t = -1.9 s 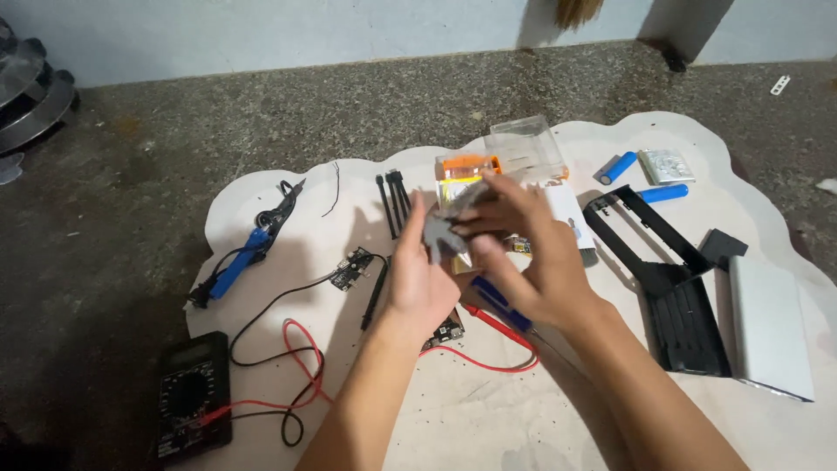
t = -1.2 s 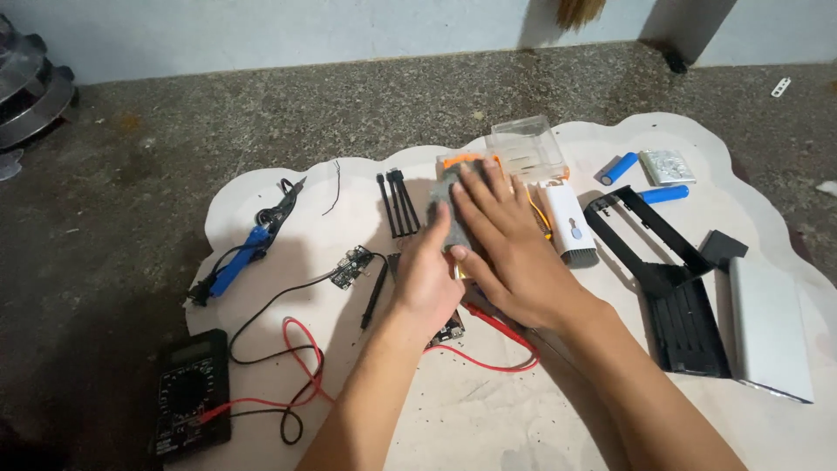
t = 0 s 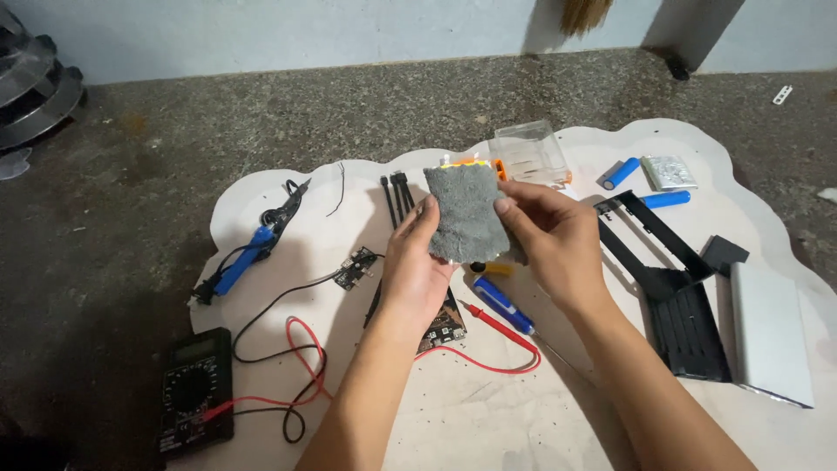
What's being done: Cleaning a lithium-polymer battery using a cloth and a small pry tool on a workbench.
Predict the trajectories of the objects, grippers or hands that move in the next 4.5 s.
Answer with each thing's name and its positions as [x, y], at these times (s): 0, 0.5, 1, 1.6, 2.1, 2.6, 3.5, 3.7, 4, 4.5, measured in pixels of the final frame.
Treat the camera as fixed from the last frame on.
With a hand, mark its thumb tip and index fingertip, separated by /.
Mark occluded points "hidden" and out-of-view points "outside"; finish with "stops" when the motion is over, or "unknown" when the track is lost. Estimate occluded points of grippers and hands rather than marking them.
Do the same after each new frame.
gray cleaning cloth: [467, 213] [464, 207] [466, 216] [468, 220] [491, 206] [483, 202] [489, 199] [485, 200] [476, 195] [487, 199]
silver lithium-polymer battery with yellow tape: [467, 204] [464, 202] [467, 205] [471, 208] [491, 198] [483, 201] [488, 195] [484, 195] [475, 190] [487, 195]
left hand: [434, 192]/[447, 185] [428, 184]/[431, 183] [441, 203]/[448, 193] [430, 211]/[419, 197] [475, 206]/[474, 194] [474, 216]/[467, 206] [494, 244]/[472, 193] [497, 250]/[469, 194] [473, 237]/[443, 192] [491, 232]/[461, 197]
right hand: [494, 207]/[497, 188] [504, 204]/[509, 175] [489, 210]/[477, 190] [471, 219]/[479, 199] [501, 200]/[506, 192] [471, 219]/[489, 182] [488, 210]/[504, 173] [485, 207]/[501, 173] [478, 236]/[491, 169] [491, 213]/[501, 191]

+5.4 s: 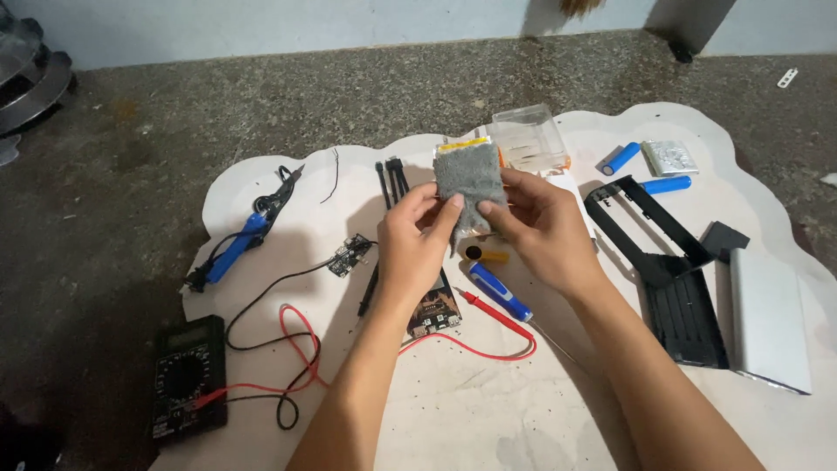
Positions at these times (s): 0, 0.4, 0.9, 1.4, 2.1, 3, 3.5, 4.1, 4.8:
gray cleaning cloth: [468, 186] [488, 184] [491, 183] [491, 191] [491, 207] [507, 232] [630, 136] [473, 168] [462, 173]
silver lithium-polymer battery with yellow tape: [468, 181] [488, 179] [491, 177] [491, 184] [489, 196] [488, 196] [487, 197] [457, 185] [444, 188]
left hand: [459, 198]/[450, 190] [485, 217]/[462, 185] [486, 213]/[474, 192] [485, 216]/[479, 204] [484, 213]/[481, 205] [479, 173]/[495, 186] [443, 190]/[466, 180] [421, 178]/[448, 161] [414, 174]/[429, 159]
right hand: [471, 212]/[476, 174] [494, 188]/[496, 177] [488, 187]/[494, 173] [487, 196]/[493, 189] [497, 191]/[499, 187] [520, 178]/[514, 183] [666, 139]/[680, 139] [517, 188]/[496, 159] [488, 210]/[463, 182]

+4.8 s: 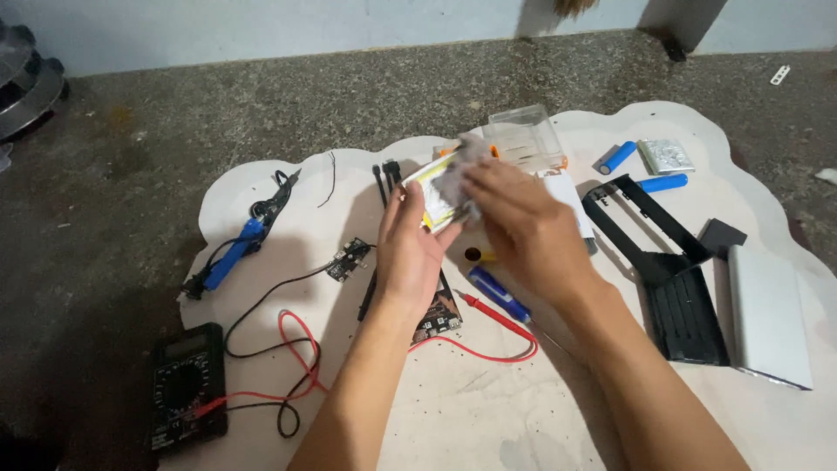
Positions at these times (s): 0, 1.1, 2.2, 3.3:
gray cleaning cloth: [460, 174] [513, 183] [513, 158] [505, 174]
silver lithium-polymer battery with yellow tape: [442, 190] [475, 207] [464, 190] [462, 188]
left hand: [412, 176]/[426, 161] [441, 191]/[469, 181] [418, 182]/[444, 168] [416, 181]/[445, 164]
right hand: [487, 211]/[461, 183] [534, 194]/[522, 152] [530, 181]/[523, 169] [525, 186]/[523, 164]

